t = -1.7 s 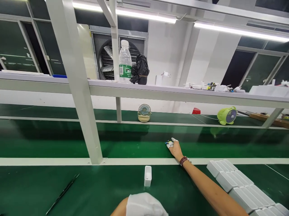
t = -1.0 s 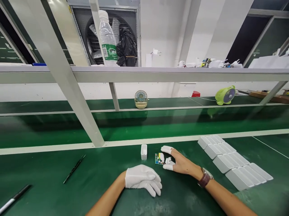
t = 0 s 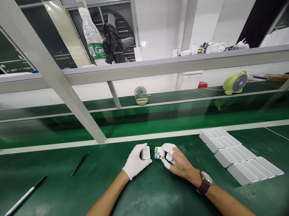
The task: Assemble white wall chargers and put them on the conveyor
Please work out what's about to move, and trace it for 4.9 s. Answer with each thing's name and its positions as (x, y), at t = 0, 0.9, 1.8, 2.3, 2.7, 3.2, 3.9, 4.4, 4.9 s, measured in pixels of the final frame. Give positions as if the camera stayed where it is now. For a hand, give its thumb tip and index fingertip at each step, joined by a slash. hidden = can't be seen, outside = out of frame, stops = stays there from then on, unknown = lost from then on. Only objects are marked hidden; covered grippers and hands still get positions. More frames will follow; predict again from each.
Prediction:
white charger shell: (145, 153) (150, 161) (151, 161) (151, 161) (157, 171) (156, 162) (156, 163) (152, 157) (153, 162)
circuit board with plug cap: (160, 153) (156, 159) (157, 159) (157, 160) (157, 159) (153, 154) (153, 156) (152, 148) (149, 156)
left hand: (149, 160)/(147, 144) (153, 164)/(153, 149) (154, 164)/(154, 151) (155, 164)/(156, 152) (156, 168)/(158, 157) (154, 161)/(155, 153) (154, 160)/(155, 157) (140, 150)/(148, 146) (153, 160)/(151, 148)
right hand: (166, 158)/(162, 148) (164, 167)/(160, 154) (164, 168)/(160, 154) (163, 168)/(159, 154) (163, 171)/(162, 154) (163, 168)/(157, 158) (163, 169)/(156, 161) (161, 162)/(152, 158) (158, 168)/(150, 162)

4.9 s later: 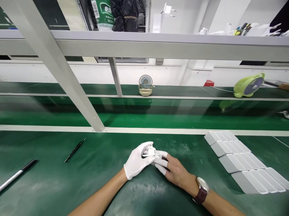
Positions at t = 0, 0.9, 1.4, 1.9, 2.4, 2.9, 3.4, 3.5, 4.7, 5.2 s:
left hand: (155, 157)/(153, 144) (159, 163)/(156, 148) stops
right hand: (159, 166)/(152, 160) (161, 166)/(158, 156) (160, 167)/(158, 156) (161, 167)/(159, 157) (162, 166)/(161, 153) (161, 167)/(159, 154) (161, 166)/(158, 156) stops

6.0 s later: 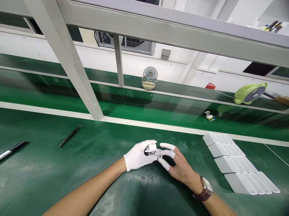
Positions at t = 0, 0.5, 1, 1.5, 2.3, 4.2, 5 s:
white charger shell: (156, 154) (157, 154) (158, 154) (170, 154) (177, 154) (142, 102) (142, 102)
circuit board with plug cap: (152, 149) (153, 149) (154, 148) (166, 147) (177, 141) (136, 97) (136, 97)
circuit board with plug cap: (210, 116) (210, 116) (210, 116) (210, 116) (210, 116) (159, 105) (185, 146)
left hand: (157, 158)/(157, 143) (158, 158)/(157, 142) (158, 156)/(157, 143) (158, 157)/(157, 142) (158, 156)/(158, 141) (160, 109)/(151, 104) (163, 143)/(176, 141)
right hand: (162, 160)/(160, 153) (162, 159)/(160, 151) (162, 160)/(160, 149) (161, 158)/(157, 148) (164, 149)/(158, 147) (162, 149)/(160, 143) (178, 137)/(169, 133)

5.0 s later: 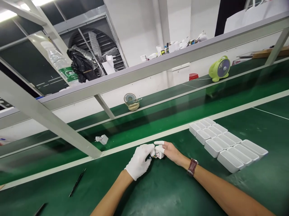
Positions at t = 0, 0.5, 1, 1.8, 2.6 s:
white charger shell: (230, 162) (230, 162) (230, 162) (189, 141) (135, 157)
left hand: (148, 157)/(155, 151) (151, 162)/(150, 144) (194, 157)/(199, 151) (189, 147)/(187, 149) (138, 159)/(137, 161)
right hand: (156, 146)/(153, 144) (156, 150)/(154, 143) (152, 153)/(150, 145) (152, 156)/(150, 153) (150, 198)/(141, 185)

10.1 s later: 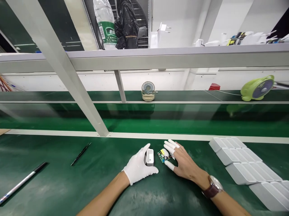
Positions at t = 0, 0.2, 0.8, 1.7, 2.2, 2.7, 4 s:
circuit board with plug cap: (164, 155) (164, 156) (166, 155) (164, 159) (161, 165) stops
white charger shell: (150, 157) (150, 157) (150, 158) (153, 163) (153, 165) stops
left hand: (154, 170)/(148, 144) (154, 167)/(149, 144) (151, 169)/(149, 144) (156, 173)/(155, 158) (157, 170)/(157, 155) (161, 173)/(159, 165) (162, 174)/(159, 164)
right hand: (169, 159)/(165, 145) (171, 160)/(165, 146) (172, 159)/(166, 149) (172, 167)/(169, 156) (170, 174)/(165, 161) (169, 173)/(162, 162) (168, 175)/(162, 162)

